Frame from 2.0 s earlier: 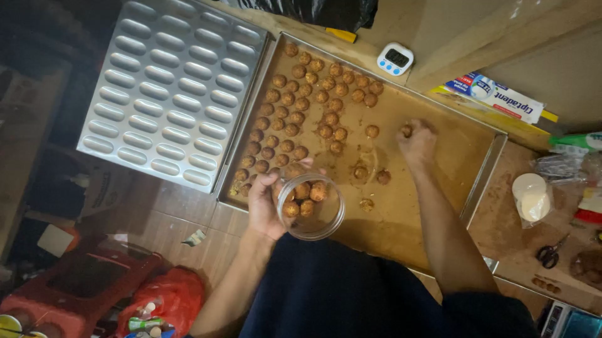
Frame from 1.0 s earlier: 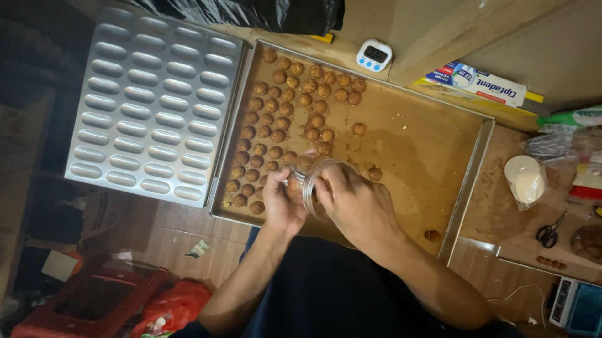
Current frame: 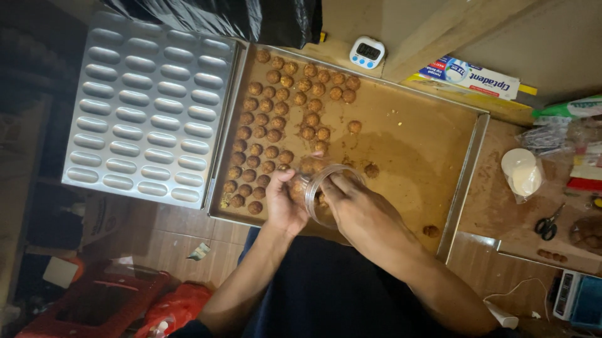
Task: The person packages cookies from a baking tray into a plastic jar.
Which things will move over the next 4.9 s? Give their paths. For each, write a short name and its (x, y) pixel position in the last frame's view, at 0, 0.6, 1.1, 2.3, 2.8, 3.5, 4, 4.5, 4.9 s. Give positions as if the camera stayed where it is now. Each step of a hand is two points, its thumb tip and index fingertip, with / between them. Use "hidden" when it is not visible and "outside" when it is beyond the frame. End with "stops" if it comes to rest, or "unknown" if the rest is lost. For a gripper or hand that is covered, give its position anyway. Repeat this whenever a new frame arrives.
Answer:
clear plastic jar: (325, 193) (323, 197) (322, 195) (303, 205) (262, 211) (235, 213) (256, 206) (291, 195) (304, 196)
round golden cookie: (323, 134) (323, 134) (323, 134) (323, 134) (323, 134) (320, 131) (329, 133) (288, 189) hidden
left hand: (289, 170)/(320, 155) (292, 172)/(324, 158) (295, 172)/(328, 160) (270, 175)/(282, 193) (230, 190)/(264, 174) (199, 197)/(235, 173) (218, 187)/(255, 167) (256, 171)/(285, 161) (276, 173)/(299, 166)
right hand: (333, 204)/(324, 180) (323, 208)/(312, 184) (314, 205)/(308, 191) (381, 136)/(384, 124) (351, 138)/(349, 131) (331, 142)/(318, 128) (333, 145)/(334, 128) (293, 204)/(296, 188) (295, 198)/(302, 183)

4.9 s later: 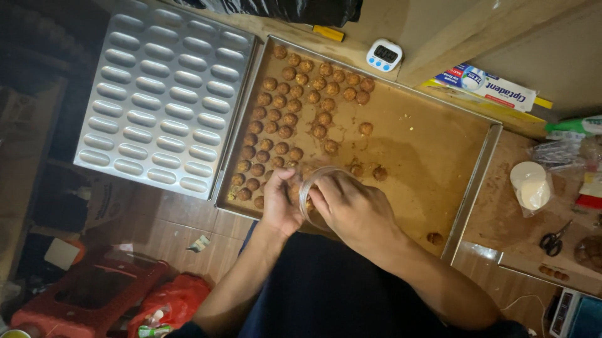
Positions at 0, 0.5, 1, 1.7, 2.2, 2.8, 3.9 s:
clear plastic jar: (317, 194) (320, 196) (321, 198) (330, 99) (368, 37) (389, 133) (356, 185)
left hand: (291, 169)/(314, 165) (293, 170)/(322, 164) (295, 171)/(326, 164) (280, 103)/(332, 86) (280, 24)/outside (322, 100)/(380, 101) (329, 139)/(343, 158)
right hand: (312, 195)/(320, 180) (331, 206)/(320, 181) (334, 216)/(313, 182) (448, 153)/(457, 123) (429, 160)/(435, 132) (497, 164)/(503, 137) (377, 202)/(358, 173)

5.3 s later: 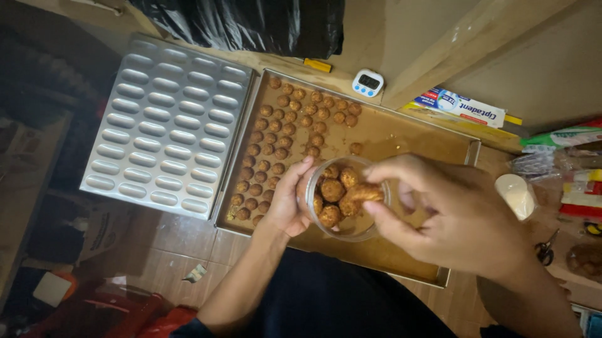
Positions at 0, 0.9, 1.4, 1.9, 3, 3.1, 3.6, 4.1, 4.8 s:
clear plastic jar: (342, 197) (344, 198) (345, 202) (338, 167) (343, 82) (350, 119) (346, 210) (345, 224) (343, 222)
round golden cookie: (365, 194) (392, 198) (351, 206) (424, 165) (422, 162) (410, 169) (397, 206) (393, 215) hidden
left hand: (306, 158)/(338, 168) (309, 159)/(343, 169) (317, 162)/(345, 171) (294, 143)/(332, 145) (277, 87)/(335, 71) (287, 107)/(333, 91) (298, 170)/(345, 151) (303, 185)/(347, 171) (316, 191)/(351, 182)
right hand: (375, 205)/(381, 173) (401, 209)/(394, 184) (354, 216)/(348, 185) (420, 197)/(406, 164) (425, 167)/(422, 146) (421, 170)/(410, 154) (389, 209)/(398, 197) (402, 207)/(412, 193) (338, 245)/(325, 227)

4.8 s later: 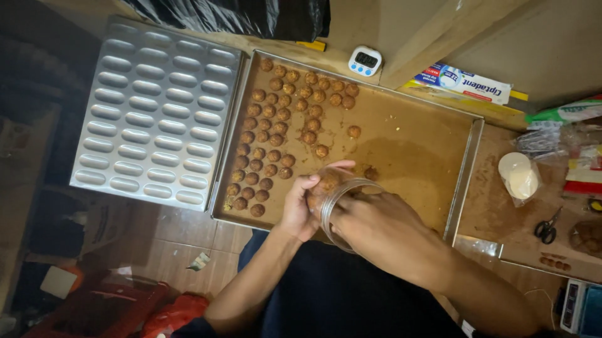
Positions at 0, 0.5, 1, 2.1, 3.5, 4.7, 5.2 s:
clear plastic jar: (344, 207) (342, 205) (345, 208) (344, 205) (350, 201) (352, 198) (359, 200)
left hand: (315, 176)/(351, 165) (314, 176)/(348, 164) (312, 175)/(349, 166) (317, 177)/(352, 168) (316, 170)/(352, 163) (319, 169)/(351, 163) (328, 169)/(362, 163)
right hand: (338, 231)/(324, 213) (328, 221)/(315, 210) (367, 221)/(349, 189) (354, 228)/(346, 223) (381, 222)/(366, 200) (360, 199)/(352, 182) (383, 211)/(360, 184)

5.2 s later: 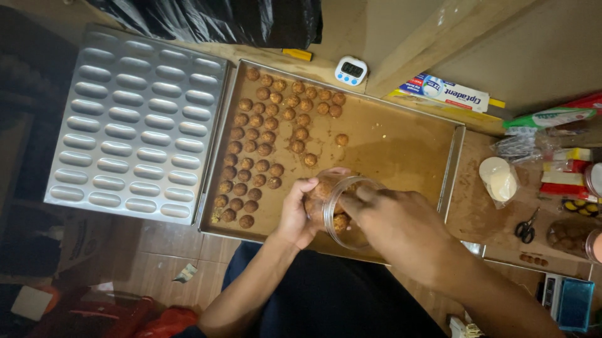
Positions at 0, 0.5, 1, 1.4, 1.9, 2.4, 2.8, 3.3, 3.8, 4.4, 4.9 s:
right hand: (368, 219)/(345, 192) (363, 218)/(345, 196) (376, 217)/(371, 211) (374, 220)/(371, 217) (361, 218)/(364, 219) (356, 221)/(358, 218) (360, 222)/(363, 223) (358, 225)/(362, 221) (353, 218)/(348, 207) (338, 208)/(348, 194) (338, 210)/(348, 186)

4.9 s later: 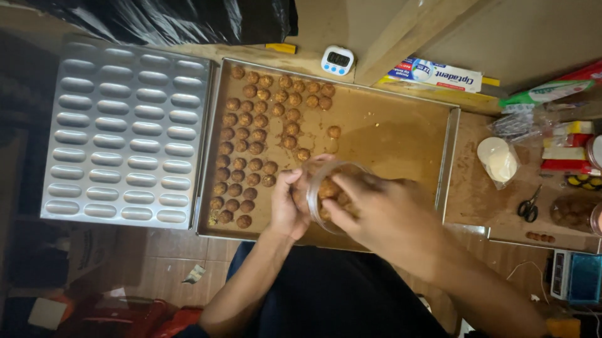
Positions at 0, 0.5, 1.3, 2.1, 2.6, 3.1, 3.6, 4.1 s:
clear plastic jar: (329, 194) (286, 191) (287, 214) (323, 205) (322, 206) (327, 206) (331, 206) (334, 199)
round golden cookie: hidden (381, 194) (381, 197) (318, 204) hidden hidden hidden hidden
round golden cookie: (329, 191) (393, 158) (385, 163) stops
left hand: (296, 169)/(329, 157) (245, 174)/(281, 158) (249, 183)/(288, 165) (285, 178)/(318, 164) (295, 183)/(326, 169) (299, 181)/(330, 169) (298, 181)/(330, 167) (297, 171)/(329, 158)
right hand: (330, 206)/(339, 181) (386, 164)/(392, 160) (375, 202)/(385, 190) (322, 229)/(329, 191) (319, 215)/(325, 181) (334, 213)/(336, 202) (328, 212)/(327, 175) (355, 205)/(354, 186)

